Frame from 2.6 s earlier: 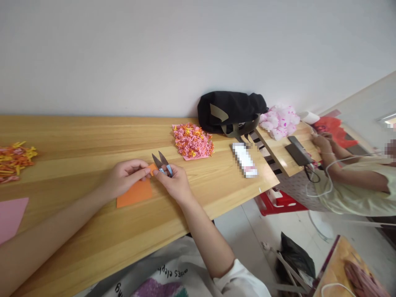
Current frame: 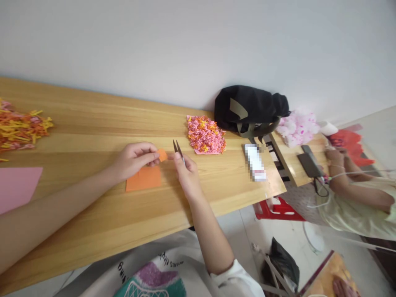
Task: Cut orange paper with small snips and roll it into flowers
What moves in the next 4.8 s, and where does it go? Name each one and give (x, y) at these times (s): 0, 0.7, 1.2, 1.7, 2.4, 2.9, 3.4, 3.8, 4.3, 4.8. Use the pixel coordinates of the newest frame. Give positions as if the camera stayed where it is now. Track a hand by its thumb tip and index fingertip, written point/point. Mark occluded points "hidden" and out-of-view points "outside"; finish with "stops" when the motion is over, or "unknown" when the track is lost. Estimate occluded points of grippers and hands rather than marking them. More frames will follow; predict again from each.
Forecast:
blue-handled thread snips: hidden (181, 156) (181, 157) (175, 156) (166, 156) stops

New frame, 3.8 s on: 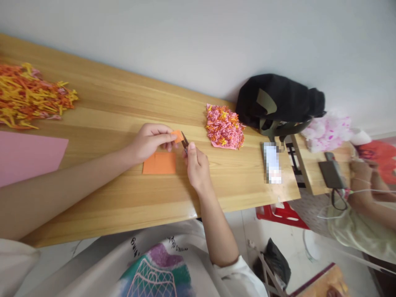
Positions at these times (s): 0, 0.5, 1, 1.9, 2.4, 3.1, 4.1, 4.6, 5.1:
right hand: (191, 141)/(183, 160) (189, 140)/(181, 159) (188, 140)/(181, 160) (186, 142)/(177, 159) (190, 141)/(184, 161) (188, 141)/(179, 159) (188, 140)/(175, 154) (187, 140)/(175, 155) (190, 141)/(178, 157)

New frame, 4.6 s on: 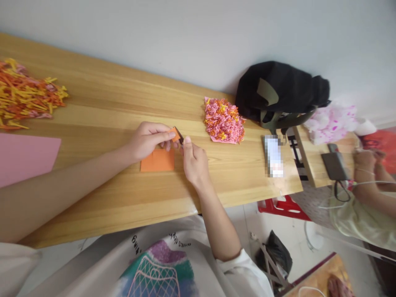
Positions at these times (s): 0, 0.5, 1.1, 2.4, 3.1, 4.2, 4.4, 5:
blue-handled thread snips: (181, 140) (182, 139) (188, 140) (192, 150) stops
left hand: (177, 137)/(175, 145) (177, 134)/(174, 144) (175, 134)/(173, 140) (177, 136)/(172, 142) (175, 134)/(172, 141) (181, 150)/(178, 150) (180, 146)/(177, 147) (181, 141)/(179, 143)
right hand: (185, 135)/(173, 151) (188, 136)/(177, 153) (190, 148)/(191, 142) (265, 155)/(283, 145) (265, 148)/(276, 143) (179, 129)/(184, 135) (179, 128)/(184, 136) (181, 125)/(180, 134)

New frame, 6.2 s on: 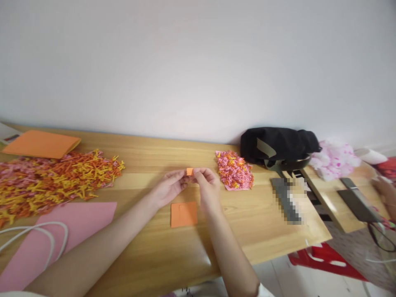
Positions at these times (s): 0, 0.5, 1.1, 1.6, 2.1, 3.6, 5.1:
small orange paper piece: (189, 172) (190, 177) (188, 177) (189, 178) (189, 178) (218, 187) hidden
left hand: (185, 173)/(186, 173) (187, 177)/(185, 178) (186, 178)/(184, 177) (187, 178)/(185, 179) (187, 178)/(187, 176) (218, 187)/(221, 187) unknown
right hand: (193, 168)/(193, 172) (193, 173)/(194, 177) (192, 175)/(194, 178) (193, 174)/(194, 177) (192, 175)/(194, 178) (230, 188)/(227, 190) unknown

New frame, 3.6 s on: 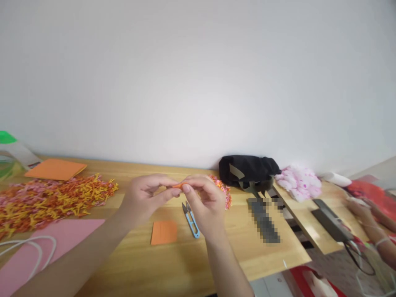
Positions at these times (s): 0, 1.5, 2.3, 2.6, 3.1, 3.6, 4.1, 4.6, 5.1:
small orange paper piece: (179, 186) (191, 208) (191, 203) (193, 201) (193, 195) (195, 190) (194, 189) (194, 191) (193, 195)
left hand: (181, 188)/(181, 187) (188, 208)/(186, 215) (193, 205)/(190, 207) (193, 204)/(193, 199) (195, 199)/(196, 195) (192, 189)/(198, 188) (190, 187)/(197, 189) (191, 187)/(197, 190) (194, 197)/(197, 198)
right hand: (185, 186)/(183, 187) (197, 196)/(197, 206) (197, 195)/(195, 205) (197, 197)/(196, 204) (197, 197)/(194, 199) (199, 195)/(193, 193) (198, 195)/(194, 185) (201, 193)/(192, 188) (199, 195)/(190, 189)

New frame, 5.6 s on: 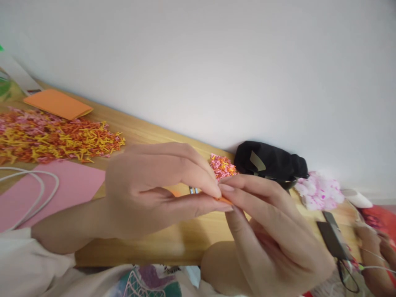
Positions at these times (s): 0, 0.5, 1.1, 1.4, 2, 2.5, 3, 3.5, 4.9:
small orange paper piece: (225, 200) (228, 196) (225, 197) (226, 181) (232, 191) (230, 194) (232, 195) (232, 196) (234, 188)
left hand: (237, 201)/(230, 208) (236, 204)/(237, 203) (232, 193)/(225, 202) (234, 192)/(231, 180) (219, 190)/(215, 213) (217, 197)/(216, 223) (224, 199)/(210, 218) (223, 201)/(206, 223) (222, 189)/(214, 213)
right hand: (232, 199)/(220, 196) (237, 194)/(226, 189) (231, 193)/(222, 192) (235, 187)/(230, 187) (237, 191)/(237, 203) (235, 194)/(238, 212) (234, 195)/(240, 216) (238, 196)/(238, 213) (241, 190)/(238, 204)

